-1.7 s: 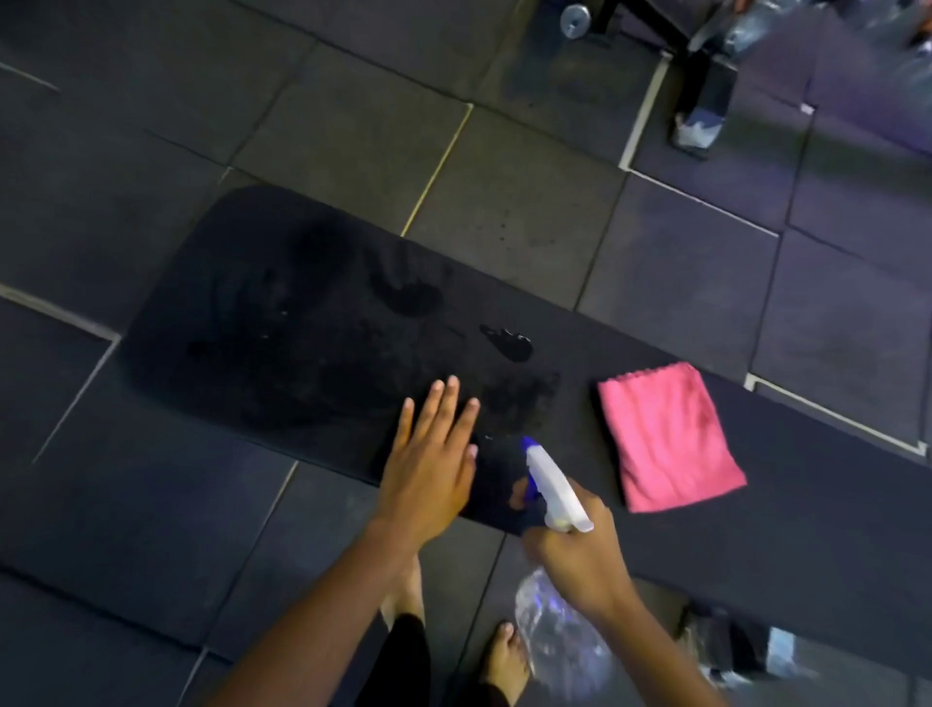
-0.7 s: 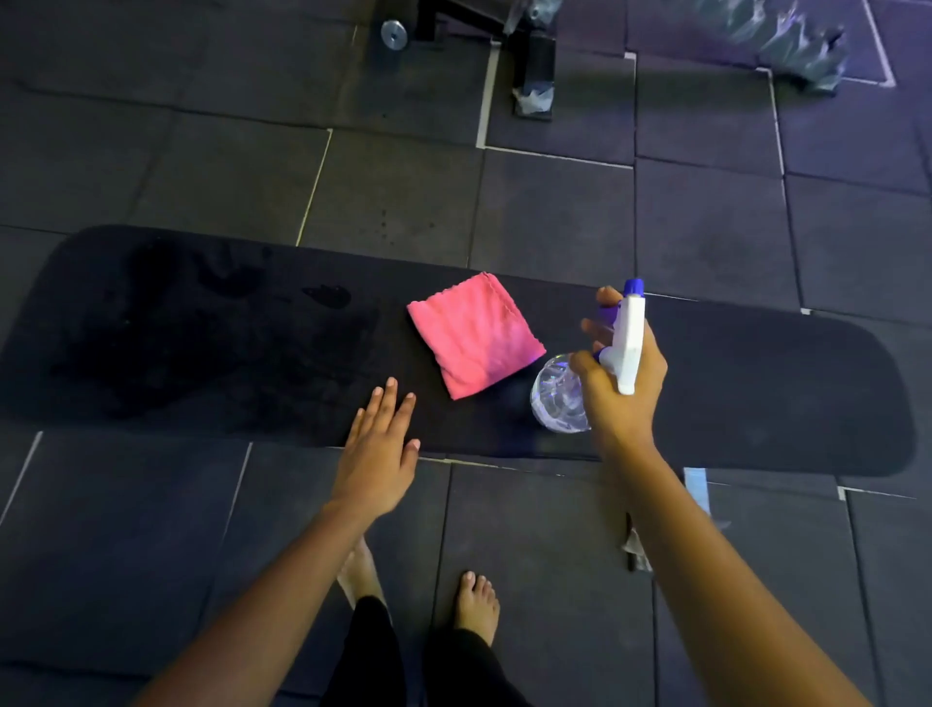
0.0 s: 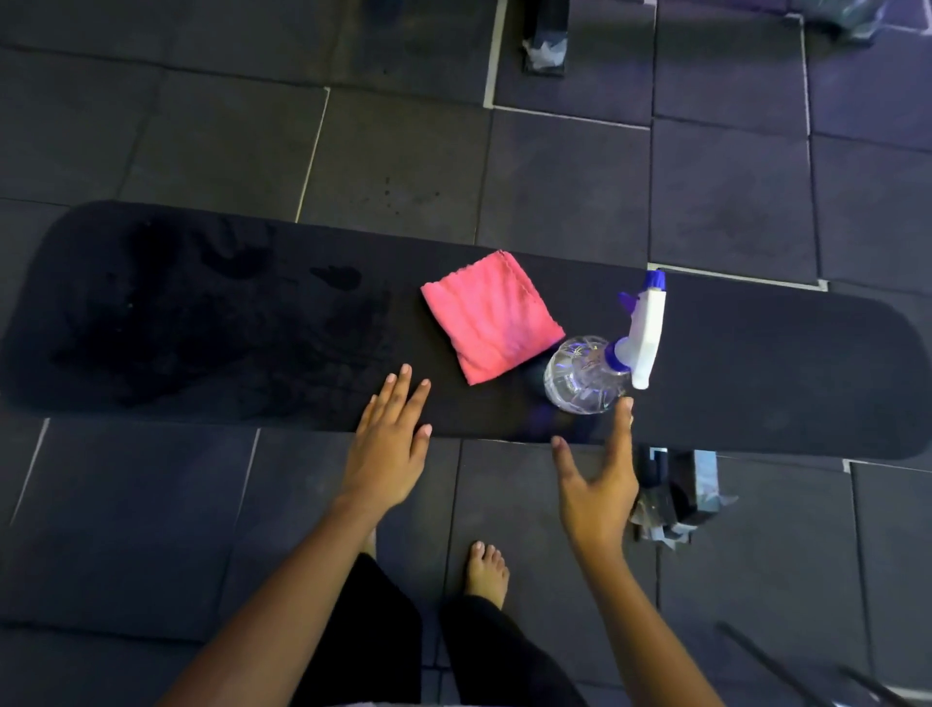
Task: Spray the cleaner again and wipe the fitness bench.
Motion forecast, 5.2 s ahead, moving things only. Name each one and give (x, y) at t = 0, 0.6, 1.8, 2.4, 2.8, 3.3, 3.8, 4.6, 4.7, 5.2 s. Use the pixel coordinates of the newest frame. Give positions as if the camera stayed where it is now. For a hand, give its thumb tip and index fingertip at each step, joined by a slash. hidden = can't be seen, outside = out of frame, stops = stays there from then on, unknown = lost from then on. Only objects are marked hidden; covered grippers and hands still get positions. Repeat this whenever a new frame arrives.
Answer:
pink towel: (492, 315) (492, 315) (409, 282) (232, 228) (374, 224) (292, 247) (176, 225) (71, 303) (83, 314) (64, 183)
left hand: (424, 425)/(423, 379) (360, 398)/(372, 362) (241, 307)/(246, 278) (164, 296)/(176, 274) (185, 294)/(199, 273) (155, 300)/(165, 275) (52, 314)/(72, 299) outside outside/(6, 318) (8, 342)/(29, 321)
right hand: (558, 440)/(625, 400) (423, 358)/(446, 332) (377, 272)/(417, 250) (222, 211)/(236, 233) (357, 208)/(366, 225) (250, 245)/(277, 216) (137, 233)/(158, 198) (64, 354)/(35, 342) (75, 357)/(54, 348) (74, 162)/(54, 177)

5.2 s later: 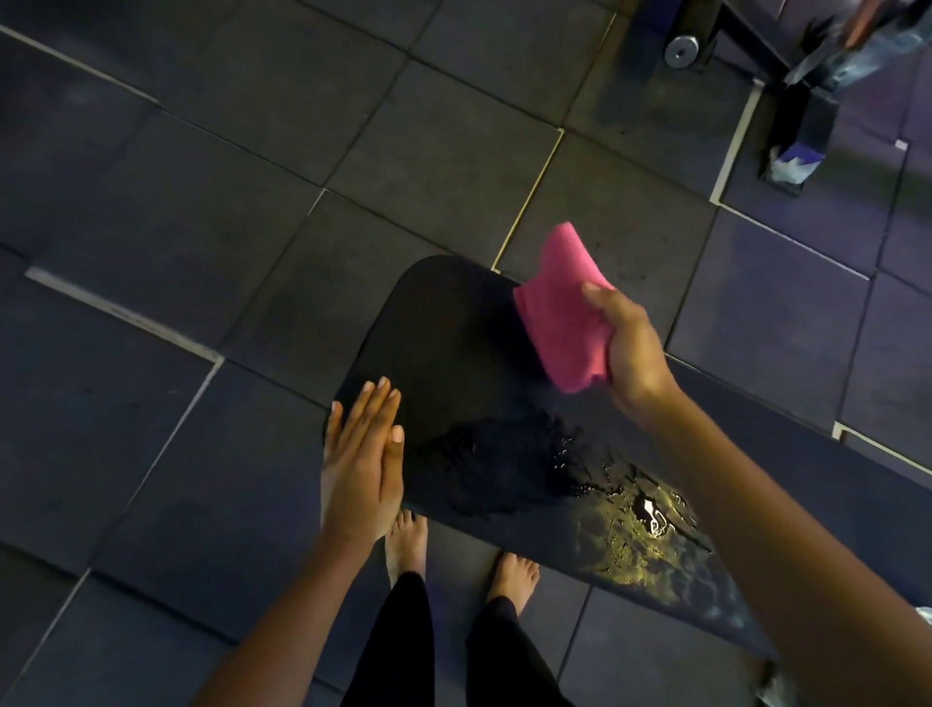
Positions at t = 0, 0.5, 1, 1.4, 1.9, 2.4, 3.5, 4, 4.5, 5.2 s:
pink towel: (566, 309) (461, 306) (459, 292) (458, 316) (406, 381) (460, 426) (530, 462) (598, 502) (537, 478) (627, 431)
left hand: (393, 425)/(395, 392) (382, 425)/(385, 391) (379, 415)/(381, 381) (371, 412)/(371, 374) (326, 462)/(326, 419) (327, 469)/(330, 428) (435, 488)/(424, 429) (455, 489)/(447, 435) (451, 493)/(447, 440) (516, 510)/(505, 453)
right hand: (584, 288)/(554, 296) (428, 317)/(431, 265) (439, 301)/(445, 255) (436, 330)/(441, 281) (378, 407)/(373, 355) (453, 438)/(454, 387) (506, 479)/(524, 428) (601, 507)/(611, 452) (507, 502)/(504, 446) (603, 426)/(599, 387)

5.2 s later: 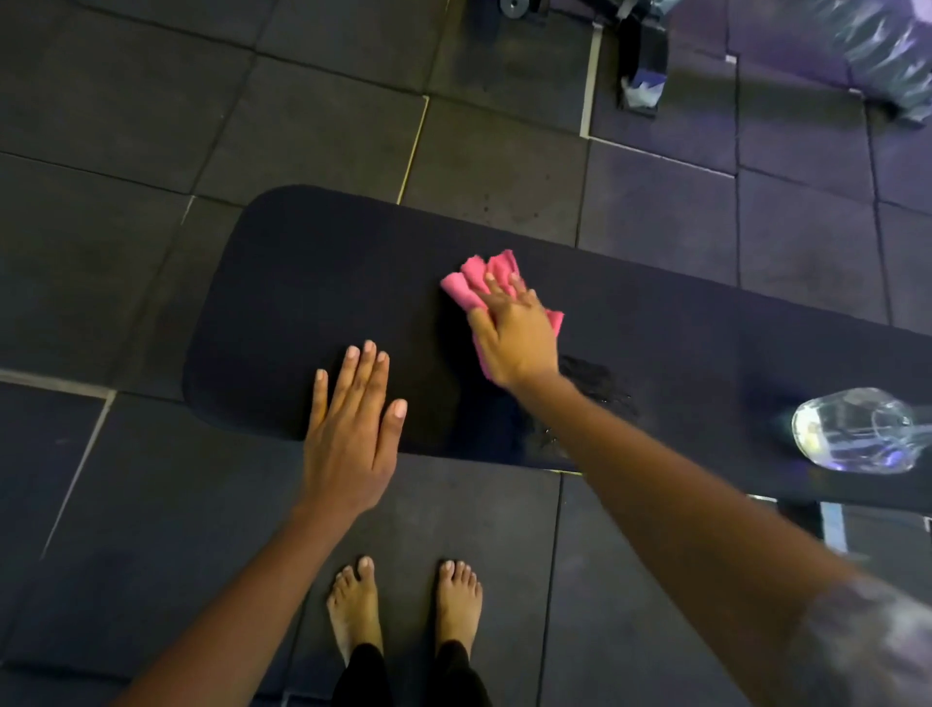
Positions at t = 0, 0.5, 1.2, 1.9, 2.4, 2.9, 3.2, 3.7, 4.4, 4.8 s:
pink towel: (501, 306) (506, 455) (686, 414) (600, 368) (576, 443) (588, 423) (479, 419) (716, 372) (481, 362) (304, 343)
left hand: (397, 400)/(382, 354) (452, 400)/(438, 356) (498, 421)/(488, 373) (504, 423)/(492, 373) (505, 416)/(483, 372) (492, 406)/(482, 365) (438, 389)/(432, 347) (370, 421)/(363, 377) (257, 399)/(252, 360) (178, 397)/(183, 363)
right hand: (474, 305)/(464, 272) (498, 457)/(467, 419) (642, 406)/(681, 366) (565, 374)/(587, 327) (566, 472)/(564, 410) (582, 432)/(608, 381) (469, 456)/(486, 394) (736, 372)/(748, 308) (425, 388)/(458, 349) (267, 407)/(277, 347)

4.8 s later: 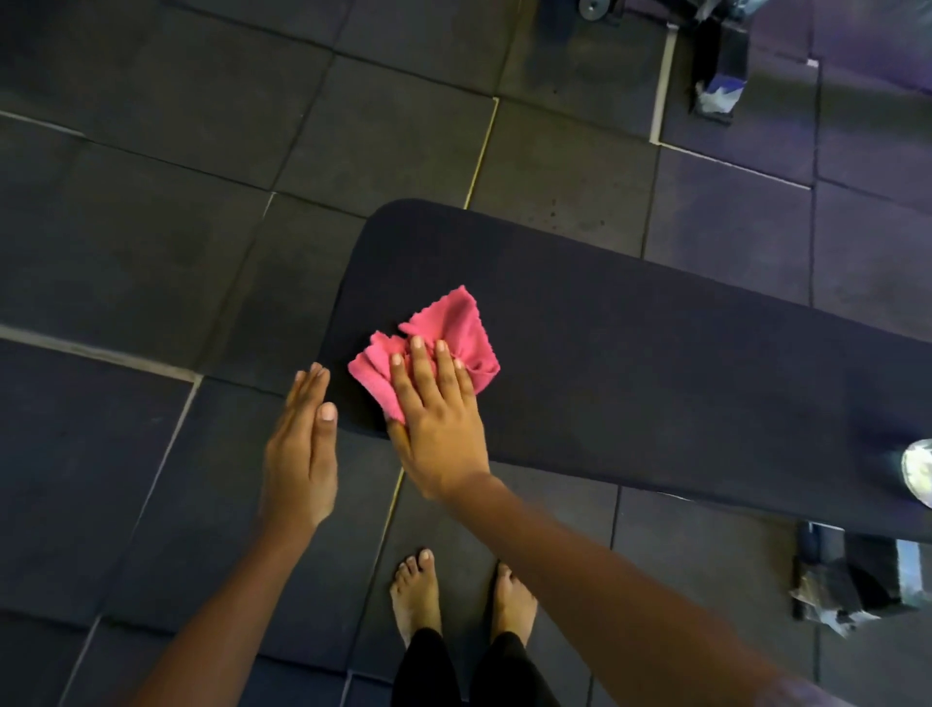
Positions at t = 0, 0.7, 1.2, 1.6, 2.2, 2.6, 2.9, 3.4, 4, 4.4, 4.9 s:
pink towel: (427, 354) (431, 376) (431, 408) (505, 302) (547, 362) (542, 355) (531, 343) (529, 330) (442, 289) (402, 312) (488, 482)
left hand: (328, 402)/(322, 368) (380, 396)/(383, 378) (377, 503)/(380, 486) (462, 287)/(460, 254) (480, 437)/(500, 416) (507, 332)/(510, 315) (486, 308)/(468, 276) (407, 367)/(397, 336) (327, 362)/(319, 331) (322, 400)/(319, 367) (409, 435)/(408, 395)
right hand: (392, 413)/(400, 356) (449, 418)/(455, 410) (482, 519)/(474, 501) (565, 288)/(580, 266) (607, 464)/(608, 445) (586, 349)/(600, 344) (574, 312)/(588, 281) (490, 368)/(483, 315) (438, 254)/(439, 226) (372, 362)/(363, 319) (479, 541)/(458, 499)

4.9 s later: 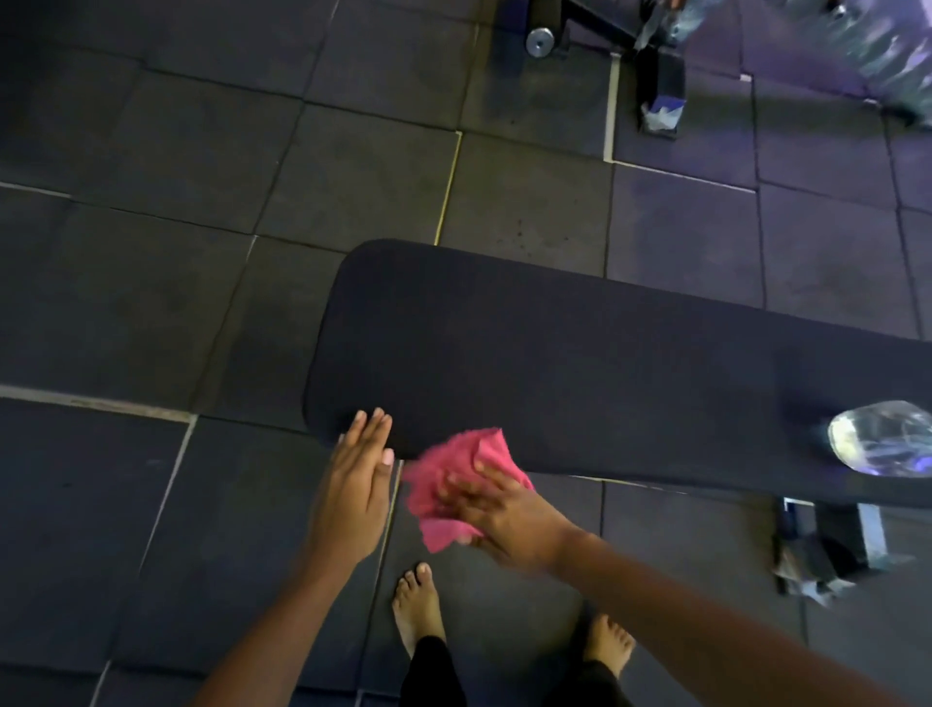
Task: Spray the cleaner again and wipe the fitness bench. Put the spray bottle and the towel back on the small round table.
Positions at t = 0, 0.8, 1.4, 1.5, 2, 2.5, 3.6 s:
clear spray bottle with white and blue trigger: (893, 439) (893, 439) outside outside outside hidden hidden
pink towel: (463, 485) (900, 575) outside outside hidden hidden outside
left hand: (387, 448)/(384, 414) (892, 462)/(884, 420) outside outside unknown
right hand: (459, 539)/(438, 503) outside/(877, 535) outside outside unknown

